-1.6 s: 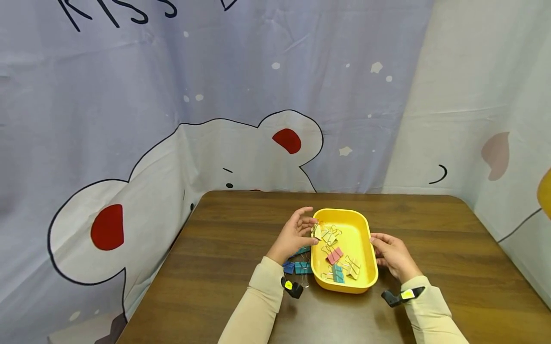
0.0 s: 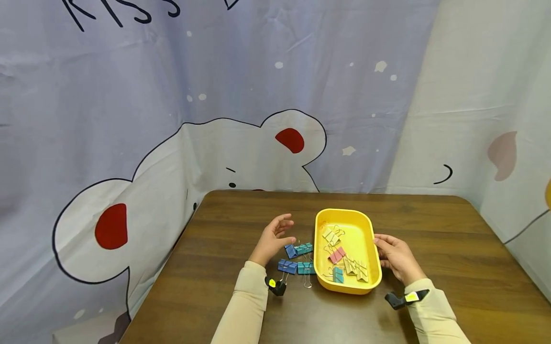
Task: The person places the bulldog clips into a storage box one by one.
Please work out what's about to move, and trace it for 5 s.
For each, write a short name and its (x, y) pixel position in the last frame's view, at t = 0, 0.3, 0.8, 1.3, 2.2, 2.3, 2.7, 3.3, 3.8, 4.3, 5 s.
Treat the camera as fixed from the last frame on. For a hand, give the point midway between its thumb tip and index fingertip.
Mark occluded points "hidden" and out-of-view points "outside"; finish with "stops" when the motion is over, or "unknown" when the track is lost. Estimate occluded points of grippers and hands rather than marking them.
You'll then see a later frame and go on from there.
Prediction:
blue bulldog clip: (291, 251) (291, 251) (290, 248) (289, 247) (284, 245) (284, 245) (284, 240) (284, 227) (300, 227) (328, 234) (325, 264)
left hand: (294, 225) (291, 232) (293, 240) (293, 241) (289, 239) (288, 239) (286, 234) (285, 223) (299, 221) (326, 228) (304, 222)

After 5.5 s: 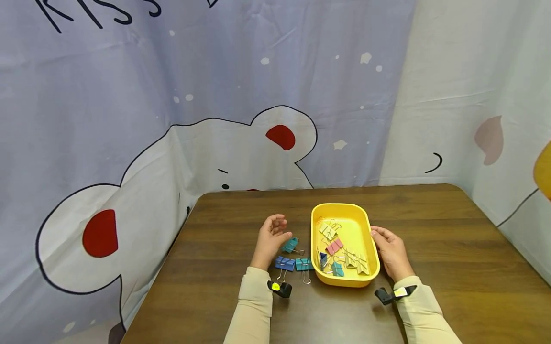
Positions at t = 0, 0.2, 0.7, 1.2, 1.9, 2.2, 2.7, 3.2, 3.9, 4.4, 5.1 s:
teal bulldog clip: (291, 245) (291, 245) (291, 245) (289, 244) (285, 240) (283, 236) (285, 229) (298, 226) (326, 230) (335, 251) (335, 251)
left hand: (287, 223) (287, 228) (285, 230) (282, 229) (280, 228) (280, 227) (281, 220) (293, 217) (310, 214) (292, 208) (271, 223)

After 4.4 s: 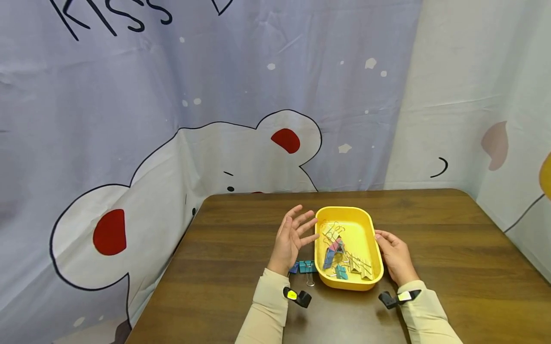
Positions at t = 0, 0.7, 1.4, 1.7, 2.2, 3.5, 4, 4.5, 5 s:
blue bulldog clip: (294, 268) (294, 268) (294, 268) (294, 268) (289, 266) (289, 263) (286, 259) (284, 249) (300, 236)
left hand: (296, 210) (275, 225) (284, 243) (284, 244) (287, 248) (288, 251) (285, 247) (279, 237) (294, 225)

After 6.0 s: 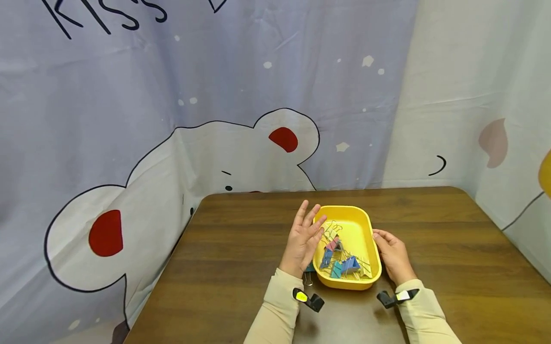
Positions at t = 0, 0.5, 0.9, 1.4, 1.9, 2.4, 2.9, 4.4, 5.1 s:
teal bulldog clip: (310, 268) (310, 268) (310, 268) (310, 268) (310, 268) (308, 264) (308, 264) (328, 223) (365, 253)
left hand: (312, 211) (297, 215) (300, 231) (305, 243) (307, 247) (311, 261) (308, 258) (323, 206) (325, 189)

